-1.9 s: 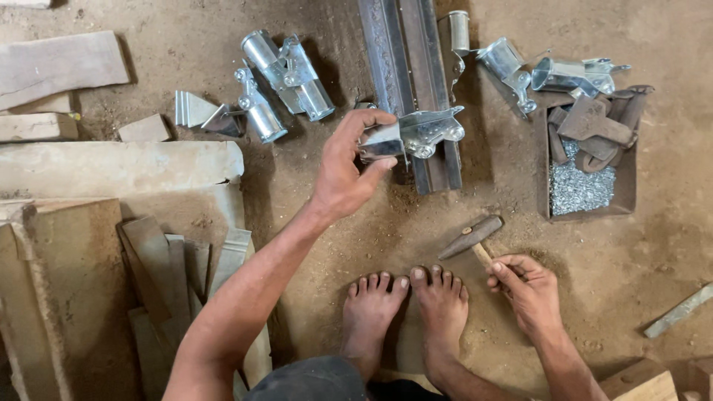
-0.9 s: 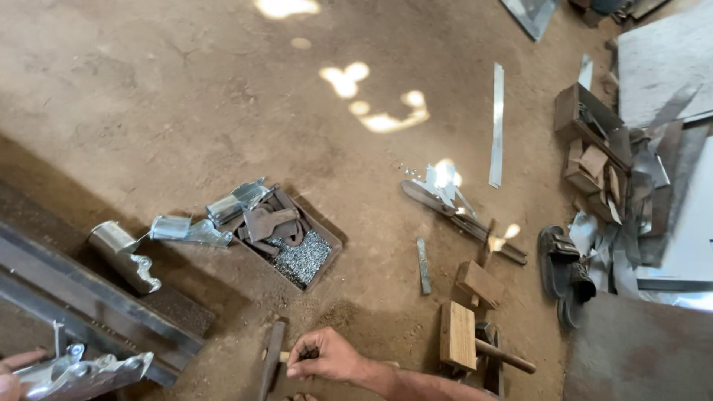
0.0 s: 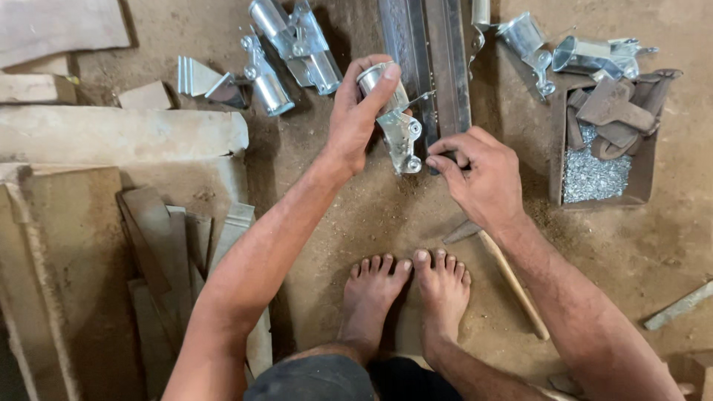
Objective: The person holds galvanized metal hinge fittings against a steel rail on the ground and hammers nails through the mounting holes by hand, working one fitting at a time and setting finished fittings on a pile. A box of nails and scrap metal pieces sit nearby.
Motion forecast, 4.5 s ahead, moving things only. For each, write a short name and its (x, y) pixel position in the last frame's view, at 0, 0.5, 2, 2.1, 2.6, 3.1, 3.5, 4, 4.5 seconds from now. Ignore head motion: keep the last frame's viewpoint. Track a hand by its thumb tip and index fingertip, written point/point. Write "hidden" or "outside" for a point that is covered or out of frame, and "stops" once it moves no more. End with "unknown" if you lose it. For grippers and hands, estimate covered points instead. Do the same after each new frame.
wooden-handled hammer: (490, 245) (485, 239) (480, 167) (480, 163) (508, 205) (503, 212) (499, 207) (486, 192) (501, 221)
galvanized hinge fitting: (392, 117) (393, 110) (391, 117) (392, 116) (399, 141) stops
left hand: (401, 55)/(398, 48) (437, 69)/(419, 61) (433, 72)/(414, 56) (431, 71)/(414, 58) (434, 105)/(419, 98) (439, 111)/(420, 102) stops
right hand: (434, 163)/(438, 146) (489, 269)/(508, 262) (488, 228)/(500, 238) (492, 233)/(503, 243) (510, 263)/(518, 271) (506, 266)/(520, 266) (502, 259)/(517, 262) stops

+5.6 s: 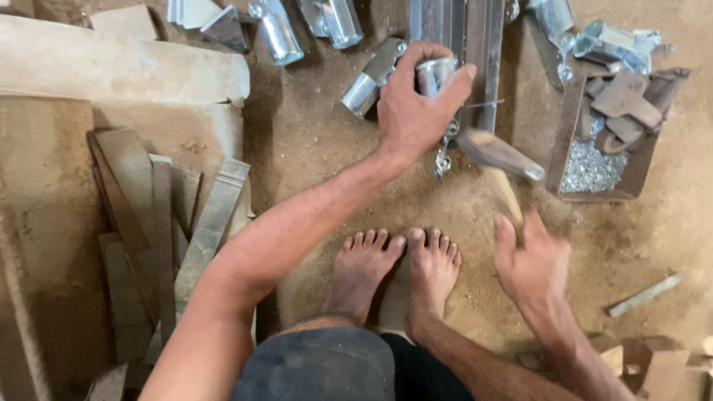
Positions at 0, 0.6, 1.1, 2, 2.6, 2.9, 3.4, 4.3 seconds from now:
wooden-handled hammer: (499, 176) (487, 210) (664, 358) (479, 228) stops
galvanized hinge fitting: (440, 109) (422, 131) (445, 108) (524, 76) stops
galvanized hinge fitting: (370, 80) (370, 80) (370, 80) (372, 70) (374, 63) (446, 82) (454, 92) (452, 96)
left hand: (474, 66)/(449, 54) (429, 63)/(430, 80) (473, 62)/(447, 60) outside (372, 104)/(355, 52) (420, 115)/(430, 57) (436, 126)/(442, 66) (436, 128)/(442, 66)
right hand: (502, 224)/(517, 228) (496, 239)/(510, 245) (531, 270)/(532, 261) (514, 237)/(514, 232) (459, 140)/(460, 129) (479, 165)/(487, 150) (491, 213)/(492, 207) (483, 162)/(494, 152)

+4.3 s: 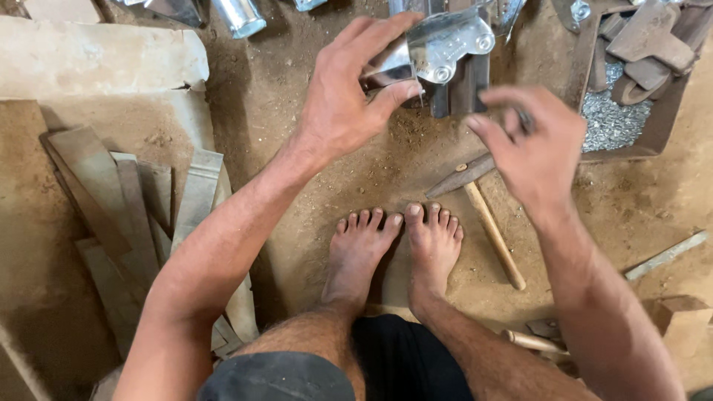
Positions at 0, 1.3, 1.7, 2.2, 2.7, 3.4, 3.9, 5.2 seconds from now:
wooden-handled hammer: (475, 197) (498, 127) (635, 252) (505, 196) (505, 196) (493, 198) (599, 169) (556, 175)
galvanized hinge fitting: (429, 50) (433, 68) (436, 66) (435, 59) (435, 59) (442, 72) stops
left hand: (415, 91)/(414, 13) (401, 91)/(437, 38) (409, 100)/(436, 37) (416, 95)/(420, 26) (413, 99)/(420, 25) (420, 105)/(439, 40) (408, 100)/(450, 42) (418, 99)/(442, 38)
right hand: (476, 126)/(488, 113) (522, 207)/(529, 202) (527, 241)/(539, 219) (553, 206)/(551, 204) (514, 118)/(517, 110) (500, 235)/(517, 230) (560, 216)/(566, 214) (527, 214)/(540, 217)

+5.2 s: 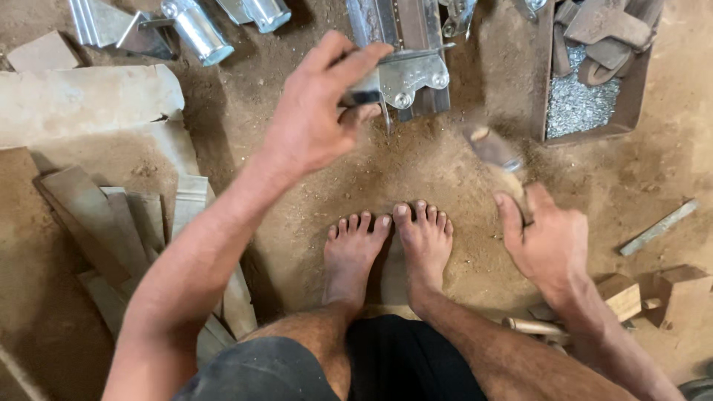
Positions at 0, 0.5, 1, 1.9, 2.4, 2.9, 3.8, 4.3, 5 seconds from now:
wooden-handled hammer: (501, 167) (441, 193) (441, 193) (441, 193) (441, 193) (494, 185) (570, 242) (481, 176) (463, 190)
galvanized hinge fitting: (396, 78) (371, 60) (345, 42) (351, 69) (354, 70) (358, 73) (357, 75) (357, 72) (352, 104)
right hand: (507, 201)/(521, 203) (490, 188)/(490, 183) (408, 105)/(411, 87) (433, 126)/(435, 126) (456, 167)/(471, 154) (508, 238)/(533, 232) (516, 222)/(528, 214) (508, 201)/(513, 196) (424, 106)/(425, 100)

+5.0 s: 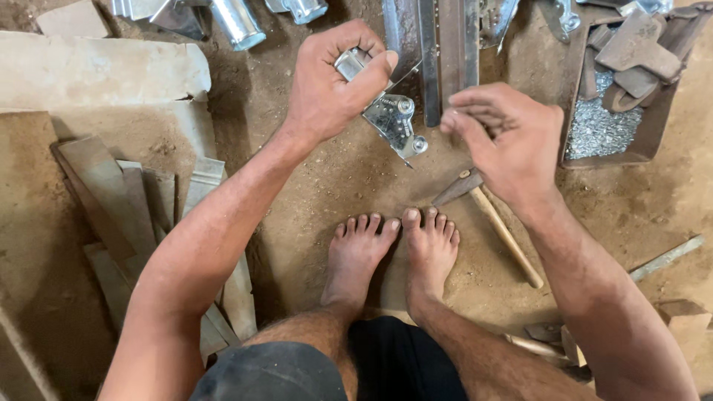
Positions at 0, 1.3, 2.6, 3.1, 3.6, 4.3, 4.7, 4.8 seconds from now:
wooden-handled hammer: (483, 204) (487, 130) (491, 197) stops
galvanized hinge fitting: (382, 106) (415, 105) hidden (550, 83) (550, 83) (524, 165) (597, 28) hidden
galvanized hinge fitting: (235, 21) (235, 21) (235, 21) (223, 5) outside (295, 90) (289, 90) (300, 88)
left hand: (387, 61)/(375, 71) (425, 51)/(415, 54) unknown
right hand: (454, 116)/(456, 110) (525, 217)/(535, 219) (468, 204)/(470, 192) (333, 94)/(338, 88) (298, 116)/(294, 110) (533, 185)/(544, 181) (519, 125)/(525, 123) (492, 134)/(498, 124)

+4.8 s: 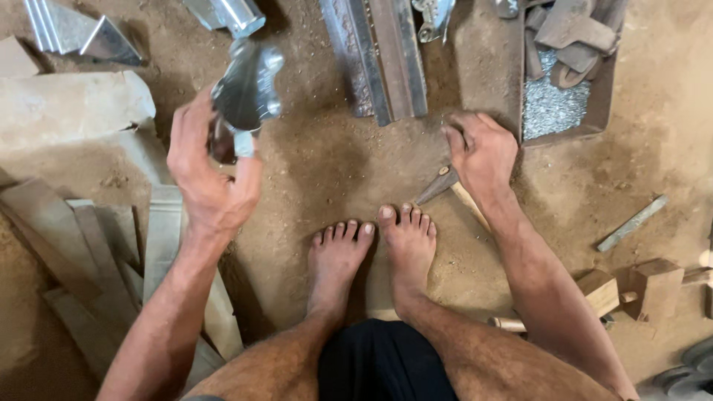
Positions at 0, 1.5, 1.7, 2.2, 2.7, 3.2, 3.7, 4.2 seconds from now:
wooden-handled hammer: (459, 193) (464, 192) (482, 183) (523, 211) (523, 215) (467, 174) (460, 193) (460, 193)
galvanized hinge fitting: (243, 100) (372, 73) (373, 73) (374, 77) (371, 74) (371, 76) (369, 69) (371, 83)
left hand: (246, 130)/(222, 86) (353, 97)/(364, 50) (342, 102)/(362, 58) (342, 106)/(358, 58) (341, 103)/(357, 55) (346, 105)/(351, 44) (347, 108)/(346, 40) (355, 119)/(356, 50)
right hand: (447, 122)/(451, 111) (482, 232)/(493, 226) (486, 234)/(502, 222) (477, 205)/(476, 212) (461, 241)/(475, 221) (488, 195)/(492, 198) (467, 140)/(467, 127) (454, 142)/(463, 129)

